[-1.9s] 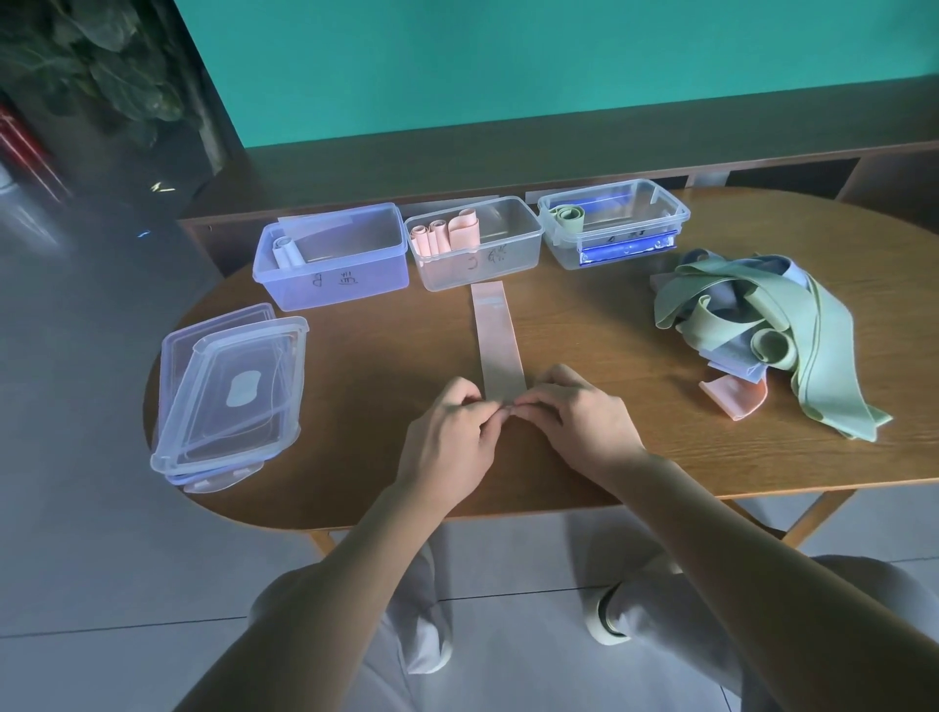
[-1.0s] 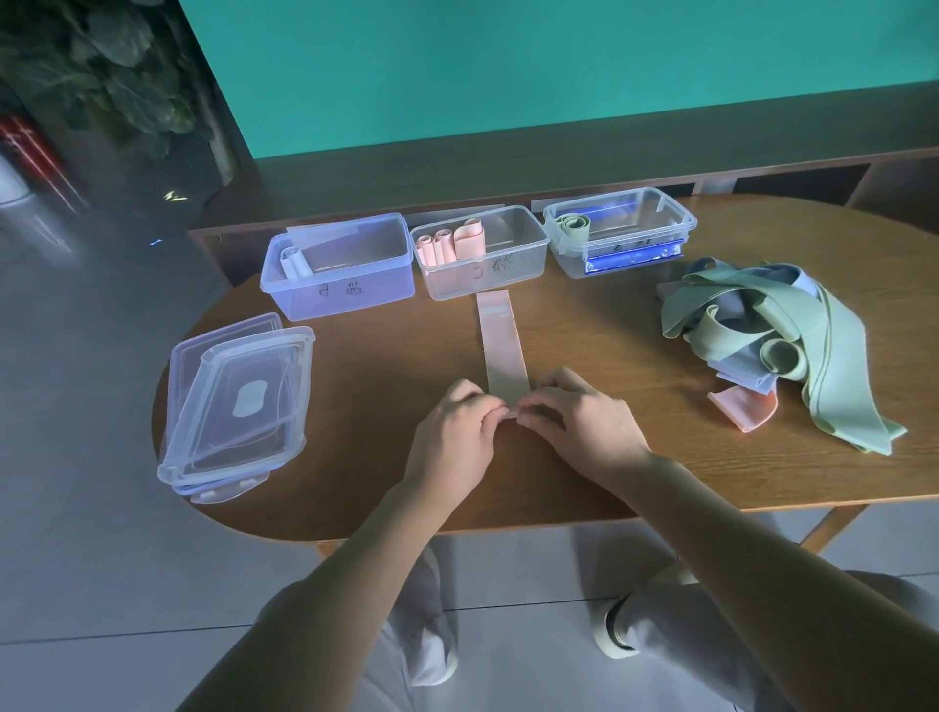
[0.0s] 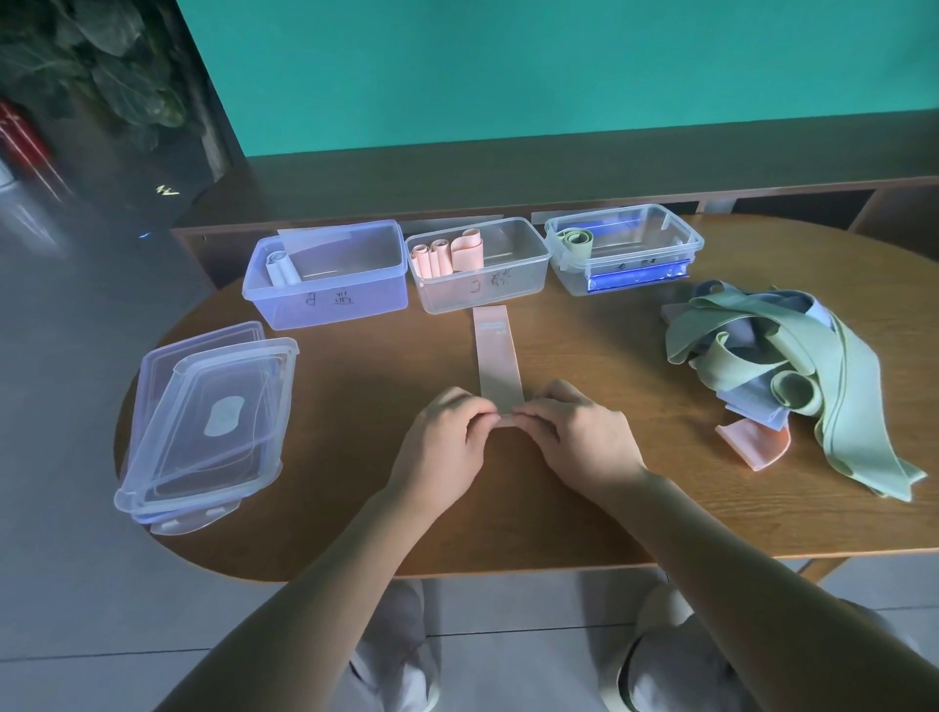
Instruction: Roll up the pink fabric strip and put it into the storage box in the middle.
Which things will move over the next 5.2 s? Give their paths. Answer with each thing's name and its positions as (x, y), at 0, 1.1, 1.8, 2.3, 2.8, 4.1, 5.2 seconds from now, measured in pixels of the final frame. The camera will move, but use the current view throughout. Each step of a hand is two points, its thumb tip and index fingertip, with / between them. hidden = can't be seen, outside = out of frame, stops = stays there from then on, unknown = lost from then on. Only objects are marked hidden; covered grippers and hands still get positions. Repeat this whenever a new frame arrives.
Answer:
pink fabric strip: (497, 364) (496, 352) (496, 348) (498, 344) (500, 362) (510, 372) (509, 364)
left hand: (494, 416)/(490, 412) (487, 389)/(488, 391) (492, 392)/(488, 385) (487, 387)/(488, 373) (484, 403)/(487, 394) (505, 407)/(501, 399) (503, 392)/(489, 358)
right hand: (520, 413)/(516, 414) (514, 402)/(510, 393) (513, 390)/(506, 379) (514, 380)/(504, 369) (520, 400)/(513, 387) (523, 407)/(519, 401) (524, 387)/(522, 365)

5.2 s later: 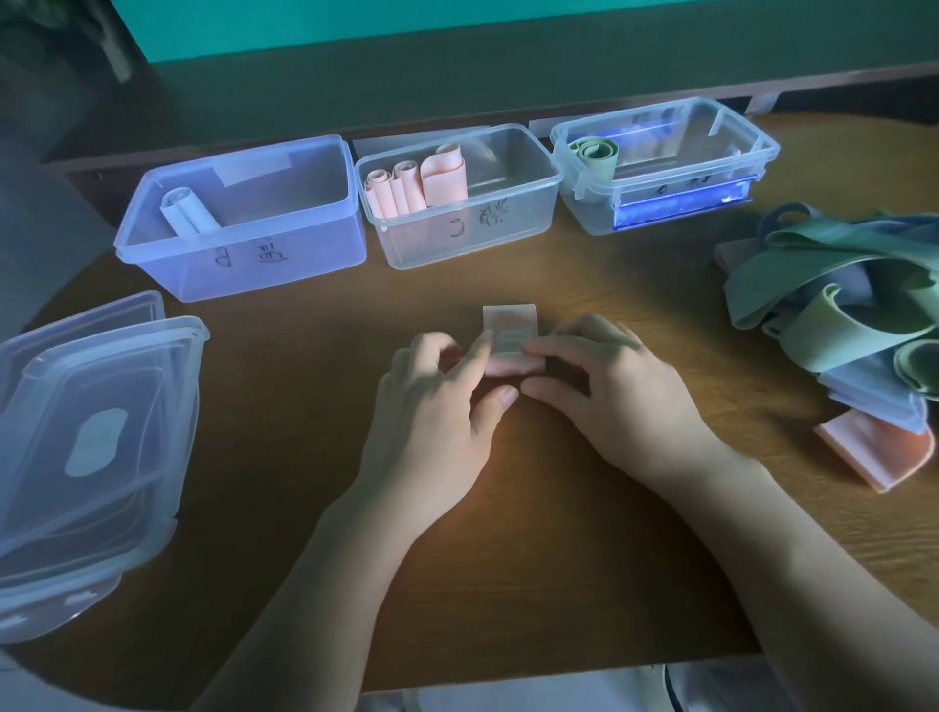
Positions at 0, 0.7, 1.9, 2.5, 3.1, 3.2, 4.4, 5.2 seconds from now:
pink fabric strip: (511, 342) (508, 334) (500, 316) (499, 296) (505, 282) (505, 270) (482, 174) (474, 176)
left hand: (503, 383)/(481, 332) (492, 330)/(474, 283) (480, 285)/(468, 278) (498, 306)/(499, 273) (497, 288)/(494, 259) (494, 278)/(488, 250) (428, 214)/(414, 200) (436, 212)/(421, 199)
right hand: (534, 376)/(528, 341) (534, 330)/(525, 295) (512, 320)/(514, 303) (520, 293)/(513, 279) (524, 287)/(515, 260) (527, 272)/(528, 247) (487, 154)/(482, 135) (475, 163)/(478, 153)

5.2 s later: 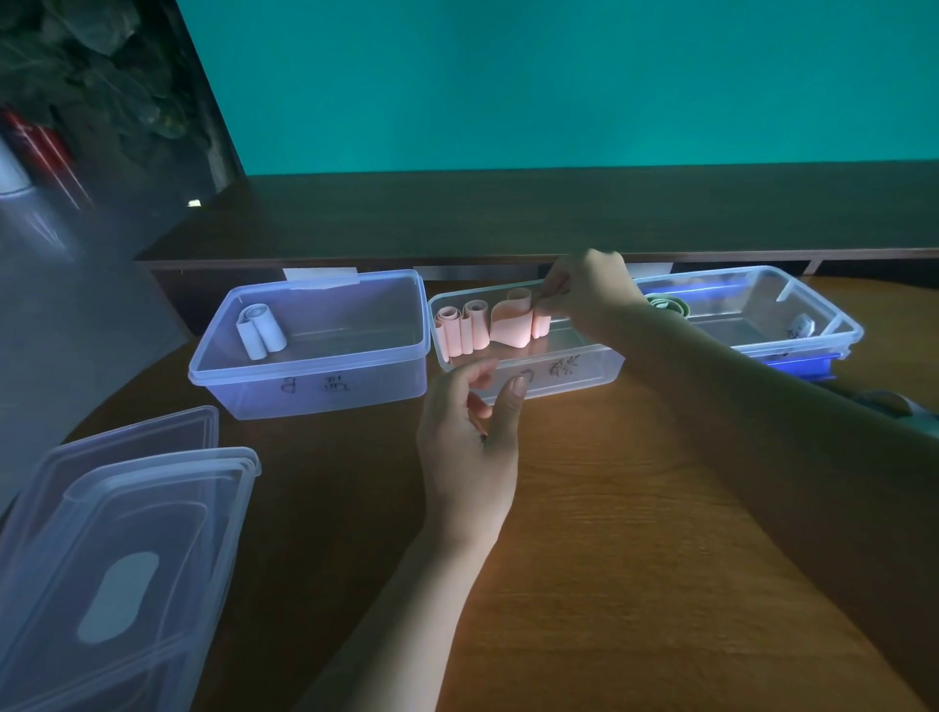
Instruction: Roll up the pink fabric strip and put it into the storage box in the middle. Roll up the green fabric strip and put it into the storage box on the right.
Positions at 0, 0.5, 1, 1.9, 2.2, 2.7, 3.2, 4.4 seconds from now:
left hand: (518, 375)/(501, 357) (520, 376)/(503, 359) (527, 381)/(512, 364) (918, 636)/(902, 570) outside outside outside unknown
right hand: (544, 306)/(547, 297) (541, 311)/(552, 295) (576, 299)/(584, 289) outside outside outside unknown

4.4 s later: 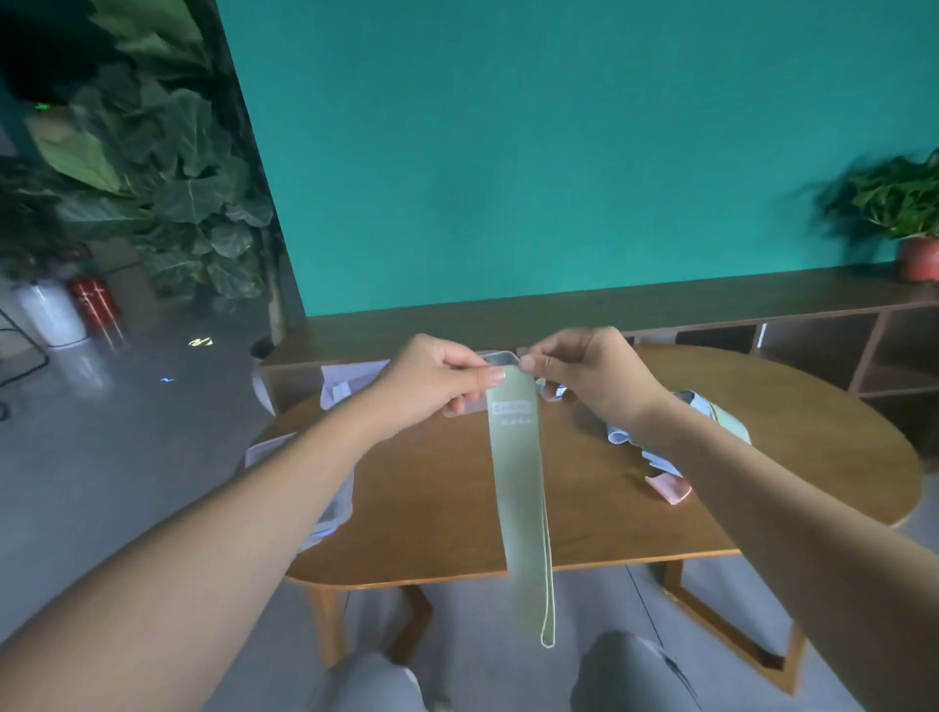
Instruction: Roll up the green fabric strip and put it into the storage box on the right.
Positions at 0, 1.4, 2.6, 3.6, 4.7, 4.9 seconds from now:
green fabric strip: (521, 496) (511, 485) (505, 467) (506, 479) (506, 466) (506, 466)
left hand: (500, 372)/(492, 382) (479, 400)/(478, 397) (511, 533)/(509, 525) (516, 551)/(511, 538) (513, 533)/(508, 526) (512, 533)/(511, 518)
right hand: (526, 362)/(529, 370) (504, 416)/(508, 412) (526, 541)/(523, 535) (525, 554)/(527, 538) (527, 533)/(528, 528) (528, 532)/(528, 528)

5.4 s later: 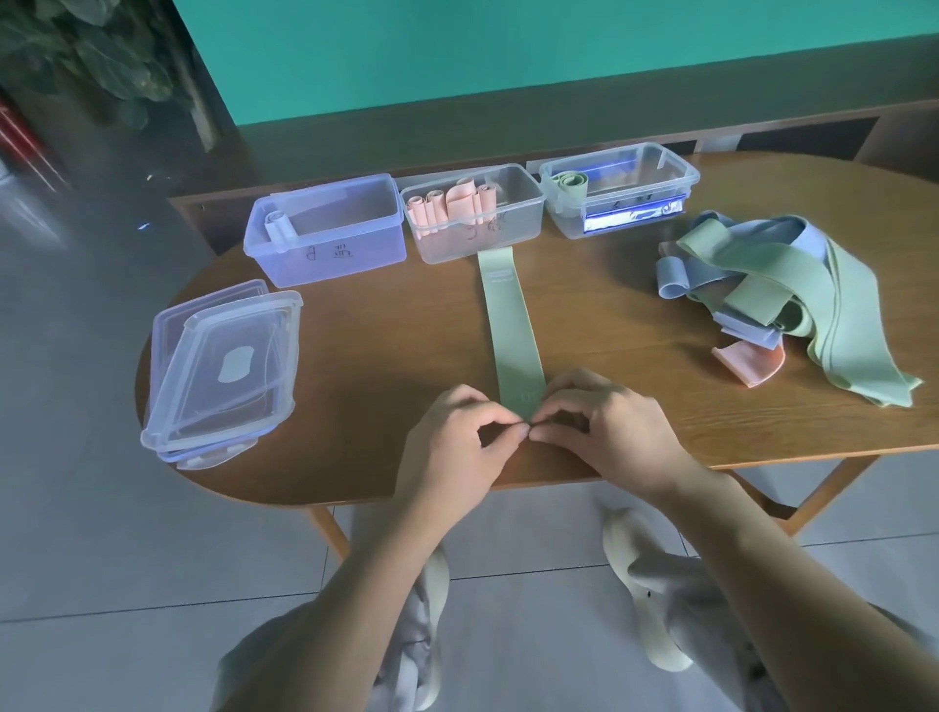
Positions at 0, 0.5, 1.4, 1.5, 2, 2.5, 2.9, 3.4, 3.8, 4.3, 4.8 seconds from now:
left hand: (525, 425)/(521, 425) (526, 425)/(517, 422) (515, 407)/(499, 407) (513, 407)/(520, 416) (524, 420)/(520, 416) (516, 403)/(513, 406) (512, 395)/(515, 403) (512, 401)/(510, 404) (505, 386)/(503, 390) (509, 390)/(507, 391) (511, 371)/(498, 376)
right hand: (528, 434)/(534, 424) (533, 428)/(538, 420) (534, 415)/(553, 404) (535, 420)/(536, 411) (539, 427)/(531, 420) (532, 405)/(540, 405) (531, 395)/(552, 394) (535, 395)/(524, 400) (529, 389)/(529, 392) (528, 387)/(532, 383) (528, 393)/(529, 382)

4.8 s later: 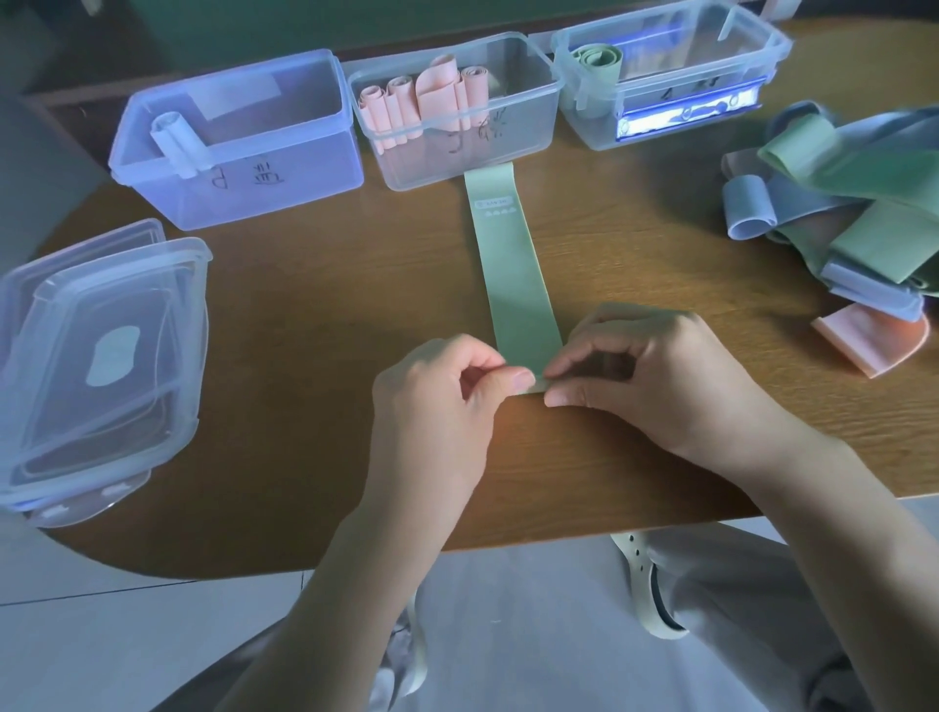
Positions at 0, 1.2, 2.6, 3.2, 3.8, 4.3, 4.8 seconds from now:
green fabric strip: (514, 276) (510, 262) (509, 244) (506, 245) (523, 321) (520, 311) (516, 303)
left hand: (522, 363)/(501, 368) (519, 345)/(507, 344) (517, 330)/(502, 298) (504, 321)/(504, 297) (503, 408)/(511, 386) (504, 381)/(513, 379) (518, 370)/(512, 350)
right hand: (548, 397)/(549, 379) (548, 349)/(540, 337) (548, 322)/(544, 297) (555, 313)/(548, 295) (570, 398)/(561, 384) (567, 374)/(554, 374) (551, 372)/(549, 353)

